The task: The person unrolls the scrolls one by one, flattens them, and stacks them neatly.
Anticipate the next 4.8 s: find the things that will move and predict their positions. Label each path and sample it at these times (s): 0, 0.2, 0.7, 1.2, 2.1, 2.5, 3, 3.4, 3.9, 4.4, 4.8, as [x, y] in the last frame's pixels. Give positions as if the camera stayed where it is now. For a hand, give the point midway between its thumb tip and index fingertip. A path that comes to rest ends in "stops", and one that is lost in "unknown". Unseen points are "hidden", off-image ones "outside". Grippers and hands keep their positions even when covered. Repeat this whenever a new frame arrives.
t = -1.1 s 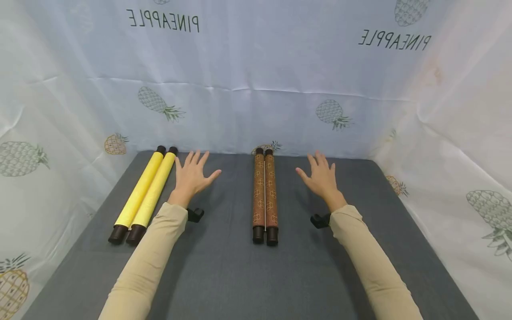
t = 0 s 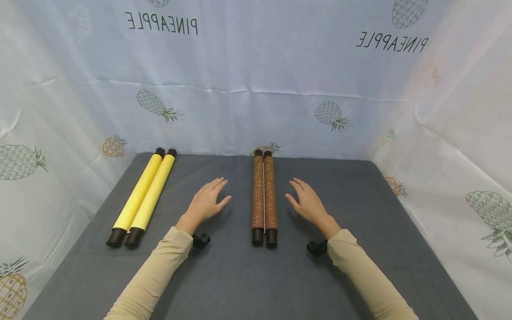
left hand: [227, 190] [233, 195] [253, 207] unknown
right hand: [289, 189] [286, 193] [273, 204] [267, 204] [267, 206] [266, 209] [266, 210] [267, 210] stops

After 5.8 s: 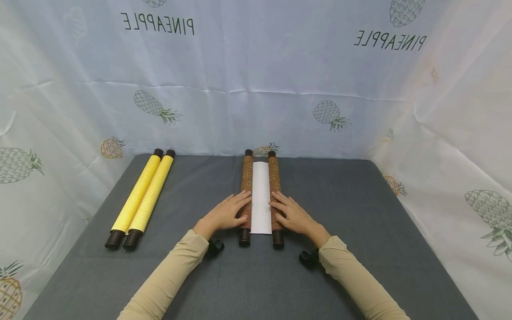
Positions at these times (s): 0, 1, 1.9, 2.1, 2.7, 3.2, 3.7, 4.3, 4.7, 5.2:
left hand: [249, 208] [248, 210] [244, 209] [245, 210] [246, 215] [245, 212] [244, 213] [242, 213] [241, 214] [238, 213]

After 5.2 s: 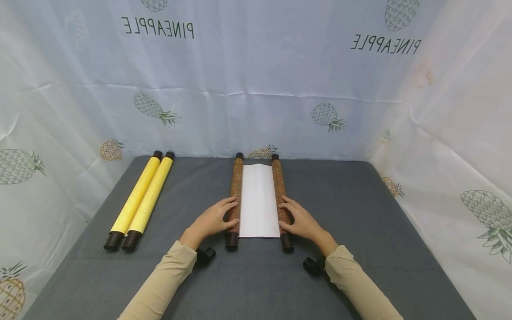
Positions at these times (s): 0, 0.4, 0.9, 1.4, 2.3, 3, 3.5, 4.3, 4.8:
left hand: [237, 215] [234, 214] [234, 214] [235, 215] [231, 215] [230, 214] [231, 216] [229, 217] [226, 216]

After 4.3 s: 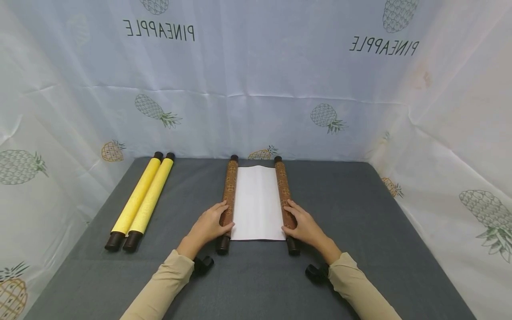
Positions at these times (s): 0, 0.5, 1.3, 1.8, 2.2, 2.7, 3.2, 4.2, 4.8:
left hand: [229, 218] [226, 216] [225, 216] [227, 219] [225, 218] [223, 217] [219, 217] stops

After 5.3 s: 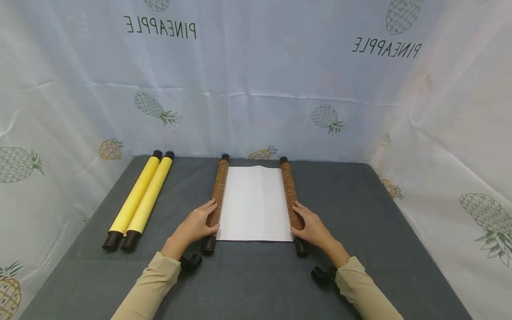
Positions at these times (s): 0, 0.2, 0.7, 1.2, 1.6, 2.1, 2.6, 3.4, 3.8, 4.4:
left hand: [216, 217] [215, 217] [212, 216] [210, 217] [213, 219] [212, 219] [210, 219] [208, 218] stops

